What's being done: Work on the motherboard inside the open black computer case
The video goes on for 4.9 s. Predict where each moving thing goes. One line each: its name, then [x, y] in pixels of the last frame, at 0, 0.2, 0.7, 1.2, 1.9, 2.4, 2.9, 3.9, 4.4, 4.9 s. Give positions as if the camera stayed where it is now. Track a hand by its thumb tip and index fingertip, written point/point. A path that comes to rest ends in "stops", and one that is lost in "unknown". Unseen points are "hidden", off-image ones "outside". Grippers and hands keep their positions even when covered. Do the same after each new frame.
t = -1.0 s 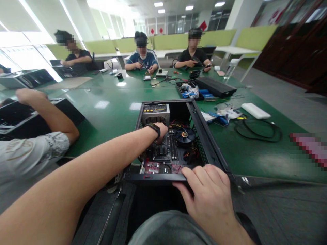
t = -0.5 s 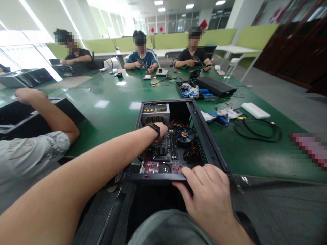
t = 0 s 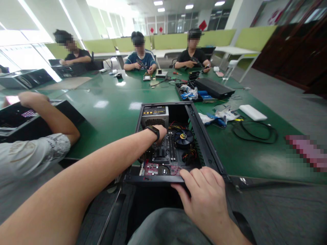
open black computer case: [171, 144] [170, 143] [170, 144] [170, 145] [170, 146] [170, 146] [170, 146] [163, 100] [165, 117] [172, 143]
left hand: [158, 145]/[160, 138] [158, 145]/[160, 138] [158, 146]/[160, 139] [158, 146]/[159, 138] [158, 146]/[159, 138] [158, 145]/[159, 138] [159, 146]/[160, 139] [154, 102]/[150, 99] [159, 113]/[156, 110] [158, 143]/[158, 136]
right hand: [179, 183]/[180, 174] [178, 182]/[180, 174] [178, 183]/[180, 174] [178, 183]/[180, 174] [178, 182]/[180, 174] [178, 183]/[181, 174] [177, 184]/[180, 174] [165, 105]/[169, 100] [164, 131]/[172, 127] [176, 179]/[182, 175]

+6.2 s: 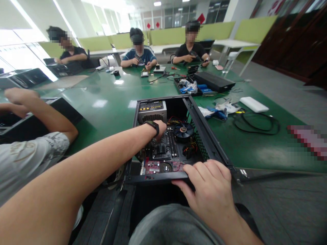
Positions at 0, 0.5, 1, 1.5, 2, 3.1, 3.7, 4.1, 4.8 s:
open black computer case: [171, 140] [170, 141] [171, 140] [170, 140] [170, 140] [162, 99] [160, 97] [165, 121] [170, 139]
left hand: [157, 144]/[160, 134] [157, 144]/[160, 135] [161, 142]/[161, 134] [158, 141]/[160, 135] [157, 143]/[160, 134] [155, 94]/[152, 94] [152, 92]/[149, 89] [159, 118]/[157, 115] [157, 141]/[158, 134]
right hand: [178, 178]/[184, 172] [178, 179]/[184, 172] [178, 178]/[184, 171] [178, 178]/[183, 170] [178, 178]/[184, 171] [163, 103]/[168, 98] [161, 103]/[165, 98] [170, 141]/[175, 136] [182, 177]/[184, 170]

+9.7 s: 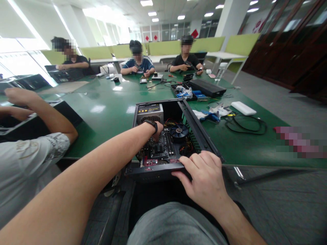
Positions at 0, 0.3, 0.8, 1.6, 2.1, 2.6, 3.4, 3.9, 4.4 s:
open black computer case: [168, 139] [168, 139] [168, 139] [168, 139] [168, 139] [166, 135] [158, 97] [159, 109] [166, 133]
left hand: [153, 143]/[157, 136] [152, 143]/[157, 136] [154, 144]/[157, 136] [156, 144]/[157, 137] [155, 143]/[157, 136] [163, 131]/[159, 126] [149, 98]/[145, 99] [151, 102]/[147, 103] [160, 136]/[158, 130]
right hand: [176, 171]/[181, 163] [177, 171]/[181, 164] [177, 171]/[181, 163] [177, 171]/[180, 163] [177, 171]/[180, 163] [172, 161]/[180, 155] [162, 99]/[164, 95] [159, 119]/[165, 115] [171, 163]/[176, 157]

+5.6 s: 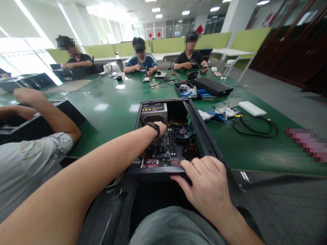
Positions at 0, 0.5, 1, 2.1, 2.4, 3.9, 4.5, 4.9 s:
open black computer case: [171, 139] [171, 139] [171, 139] [168, 128] [163, 110] [170, 134] [173, 141] [172, 141]
left hand: [158, 142]/[160, 135] [159, 142]/[161, 135] [158, 142]/[160, 135] [164, 122]/[161, 119] [155, 101]/[154, 98] [162, 135]/[161, 129] [158, 143]/[160, 138] [158, 144]/[160, 138]
right hand: [177, 175]/[181, 167] [177, 175]/[182, 167] [176, 175]/[181, 167] [172, 147]/[179, 142] [165, 118]/[172, 113] [175, 165]/[181, 158] [179, 179]/[184, 170] [179, 180]/[184, 171]

